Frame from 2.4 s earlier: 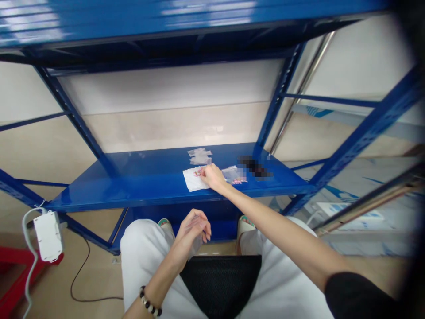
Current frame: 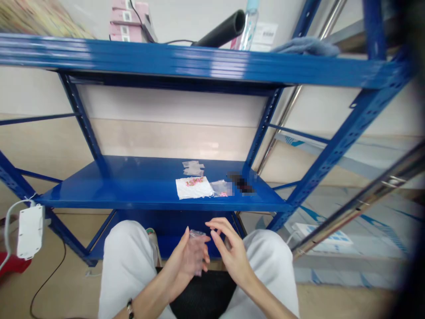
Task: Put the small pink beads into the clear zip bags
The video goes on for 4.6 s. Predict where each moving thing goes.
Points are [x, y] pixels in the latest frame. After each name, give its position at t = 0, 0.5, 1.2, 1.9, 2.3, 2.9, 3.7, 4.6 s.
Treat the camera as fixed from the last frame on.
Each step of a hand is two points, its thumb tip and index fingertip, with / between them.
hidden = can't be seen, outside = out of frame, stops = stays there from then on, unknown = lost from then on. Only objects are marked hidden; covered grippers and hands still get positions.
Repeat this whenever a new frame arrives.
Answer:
clear zip bag: [195, 253] [181, 232] [180, 230] [189, 249] [198, 257] [196, 260] [191, 250] [175, 229]
left hand: [189, 227]/[208, 239] [175, 212]/[192, 219] [171, 213]/[188, 217] [182, 225]/[202, 235] [194, 232]/[212, 252] [192, 231]/[208, 250] [185, 226]/[207, 238] [168, 210]/[186, 215]
right hand: [213, 229]/[206, 224] [203, 177]/[202, 178] [199, 176]/[198, 179] [209, 231]/[212, 231] [205, 236]/[207, 235] [204, 239]/[199, 247] [210, 230]/[206, 224] [210, 209]/[208, 201]

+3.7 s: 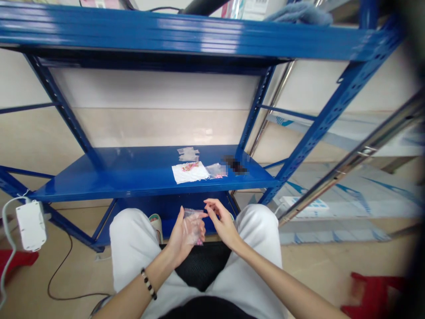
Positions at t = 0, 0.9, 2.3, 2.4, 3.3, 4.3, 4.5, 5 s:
clear zip bag: [193, 227] [177, 211] [186, 156] [186, 155] [185, 156] [177, 161] stops
left hand: [185, 207]/[206, 216] [169, 194]/[185, 197] [179, 145]/[193, 147] [179, 143]/[193, 145] [177, 146]/[191, 147] [169, 151]/[182, 152] stops
right hand: [209, 208]/[205, 204] [208, 191]/[205, 184] [196, 163]/[195, 165] [196, 163]/[194, 165] [196, 163]/[194, 165] [195, 163]/[192, 164] [198, 162]/[194, 163] [202, 162]/[198, 163]

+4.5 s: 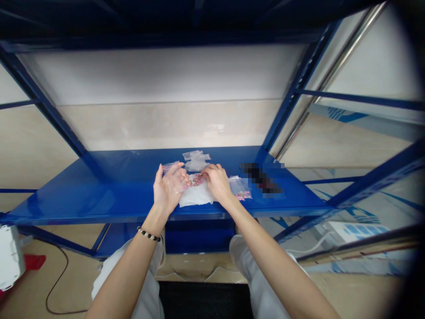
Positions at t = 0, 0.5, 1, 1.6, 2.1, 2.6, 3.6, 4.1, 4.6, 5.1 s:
clear zip bag: [175, 178] [175, 184] [193, 193] [195, 195] [196, 201] [188, 194] [158, 264] [158, 268] [154, 268] [160, 261]
left hand: [163, 164]/[182, 164] [162, 169]/[184, 170] [181, 176]/[202, 182] [185, 179]/[205, 187] [191, 182]/[208, 197] [177, 178]/[196, 179] [149, 240]/[164, 237] [145, 239]/[166, 239] [143, 238]/[165, 242] [150, 236]/[173, 239]
right hand: [207, 175]/[201, 174] [213, 174]/[208, 175] [211, 176]/[209, 178] [212, 169]/[209, 170] [200, 188]/[201, 187] [216, 173]/[211, 172] [215, 177]/[209, 176] [200, 184]/[199, 184] [198, 183]/[199, 183] [199, 183]/[199, 186]

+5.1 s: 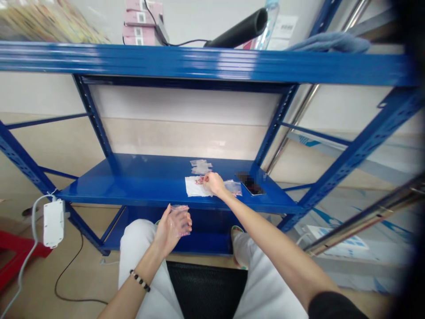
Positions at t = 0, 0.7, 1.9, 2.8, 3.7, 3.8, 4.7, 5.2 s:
clear zip bag: [180, 221] [204, 253] [206, 255] [189, 231] [190, 231] [192, 233] [209, 252] [210, 254]
left hand: [174, 205]/[188, 209] [204, 231]/[213, 256] [202, 229]/[216, 245] [183, 212]/[197, 218] [184, 212]/[199, 219] [185, 213]/[201, 220] [209, 231]/[221, 247] [214, 242]/[219, 243]
right hand: [204, 181]/[204, 183] [215, 243]/[213, 242] [216, 240]/[209, 239] [217, 191]/[216, 184] [213, 178]/[211, 179] [211, 183]/[211, 184] [217, 238]/[216, 237] [219, 240]/[215, 237]

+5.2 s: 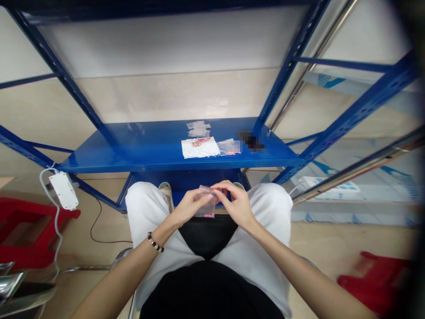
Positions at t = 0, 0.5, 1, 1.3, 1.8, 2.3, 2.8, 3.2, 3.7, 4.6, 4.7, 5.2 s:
left hand: [209, 192]/[215, 194] [216, 202]/[214, 200] [211, 194]/[211, 196] [202, 187]/[208, 193] [201, 185]/[201, 189] [201, 187]/[201, 191] [200, 193]/[200, 194] [201, 189]/[200, 190] [204, 190]/[205, 193] [208, 193]/[207, 195] stops
right hand: [215, 190]/[211, 189] [219, 191]/[211, 192] [215, 189]/[219, 177] [214, 188]/[215, 186] [214, 187]/[215, 190] [214, 188]/[212, 195] [212, 197]/[212, 200] [216, 186]/[212, 191] [210, 192]/[209, 195] [213, 193]/[212, 196] [212, 194]/[212, 197] [208, 196]/[207, 197]

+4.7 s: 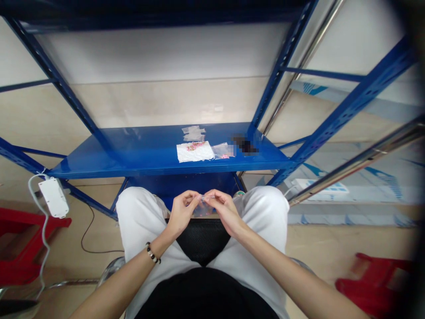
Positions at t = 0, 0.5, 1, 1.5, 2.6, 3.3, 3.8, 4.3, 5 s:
clear zip bag: [204, 206] [202, 207] [203, 203] [203, 207] [225, 146] [222, 149] stops
small clear zip bag: hidden hidden hidden hidden hidden [197, 127] [197, 128] [202, 105] [191, 192]
left hand: [202, 195]/[202, 197] [202, 196]/[201, 200] [202, 196]/[201, 197] [203, 197]/[204, 202] [188, 184]/[189, 179] [197, 194]/[194, 186] unknown
right hand: [206, 196]/[206, 199] [202, 198]/[202, 200] [206, 194]/[206, 196] [209, 192]/[207, 198] [226, 134]/[229, 137] [207, 132]/[198, 127] [201, 134]/[199, 132] [200, 112]/[199, 117] [207, 188]/[214, 181]

